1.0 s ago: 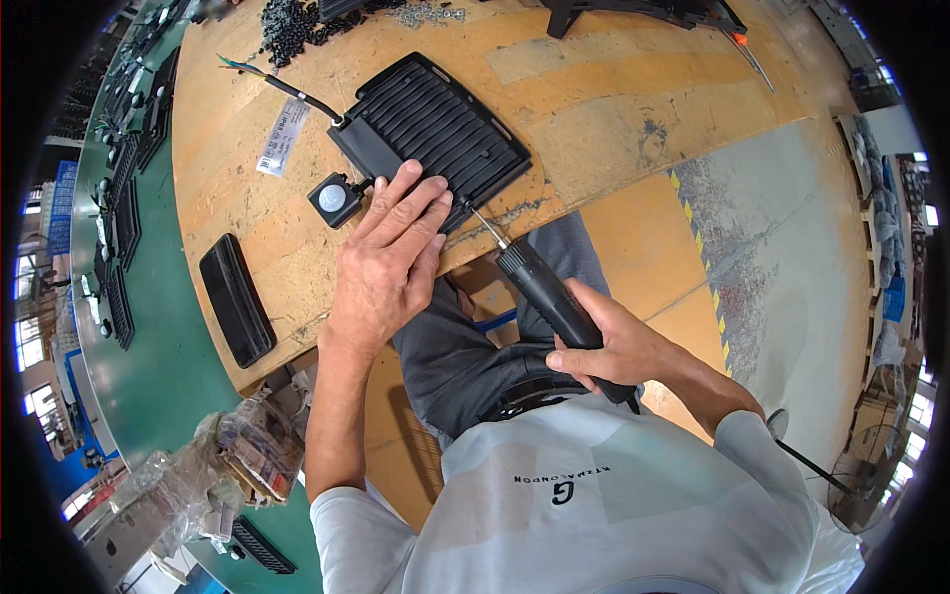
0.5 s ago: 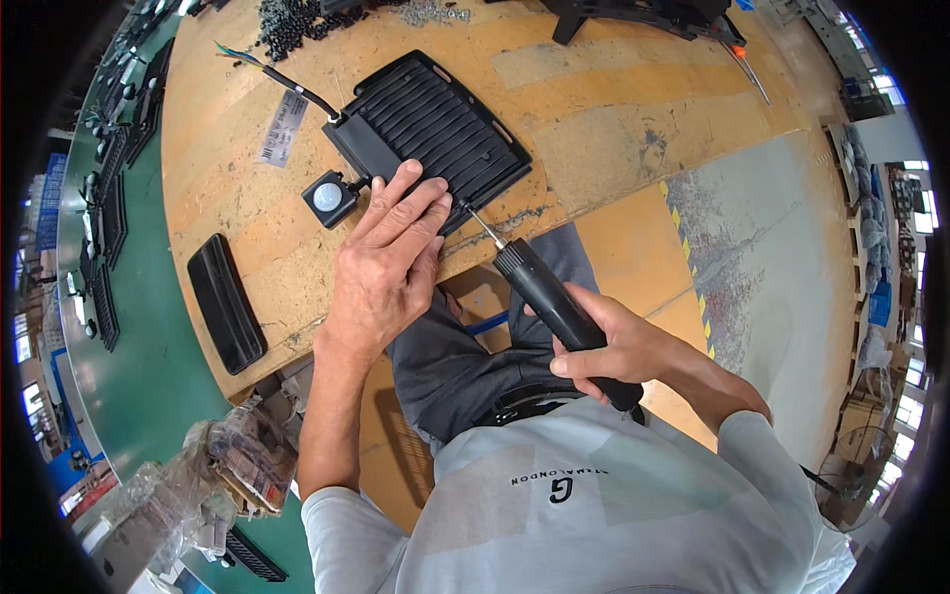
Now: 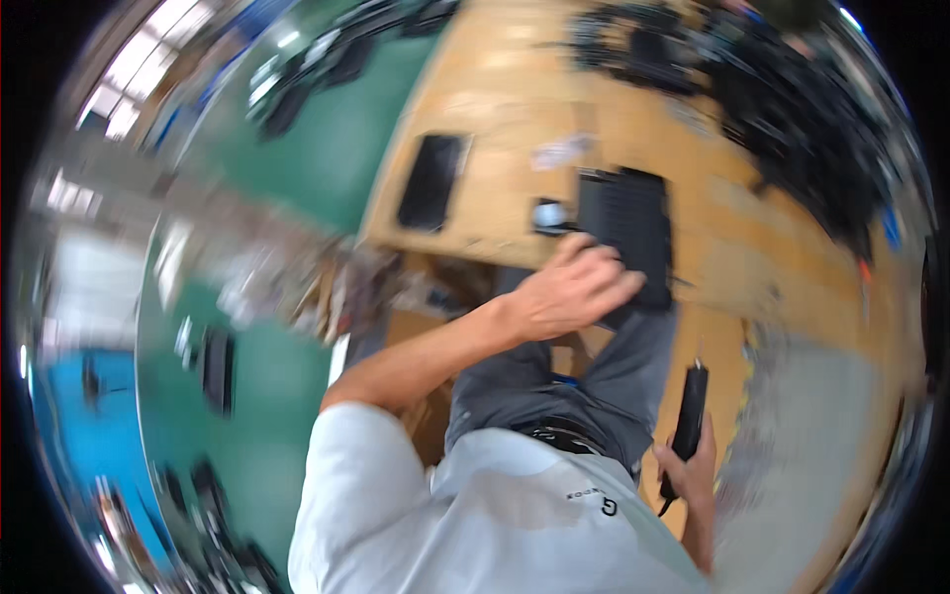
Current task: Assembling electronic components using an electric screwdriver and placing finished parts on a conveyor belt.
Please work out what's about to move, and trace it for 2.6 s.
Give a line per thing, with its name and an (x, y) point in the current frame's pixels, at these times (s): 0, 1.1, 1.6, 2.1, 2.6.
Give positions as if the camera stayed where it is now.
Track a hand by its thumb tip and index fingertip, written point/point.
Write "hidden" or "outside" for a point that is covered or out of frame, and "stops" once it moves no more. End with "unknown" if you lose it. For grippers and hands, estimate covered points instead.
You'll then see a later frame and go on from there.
black floodlight with motion sensor: (623, 235) (250, 437) (207, 348) (174, 410) hidden
black electric screwdriver: (687, 423) (561, 392) (542, 389) (553, 393) (568, 409)
left hand: (602, 300)/(625, 272) (290, 441)/(267, 424) (243, 321)/(226, 312) (197, 387)/(177, 384) (379, 387)/(380, 383)
right hand: (655, 445)/(677, 419) (566, 430)/(568, 397) (545, 424)/(540, 378) (540, 433)/(550, 399) (552, 447)/(561, 406)

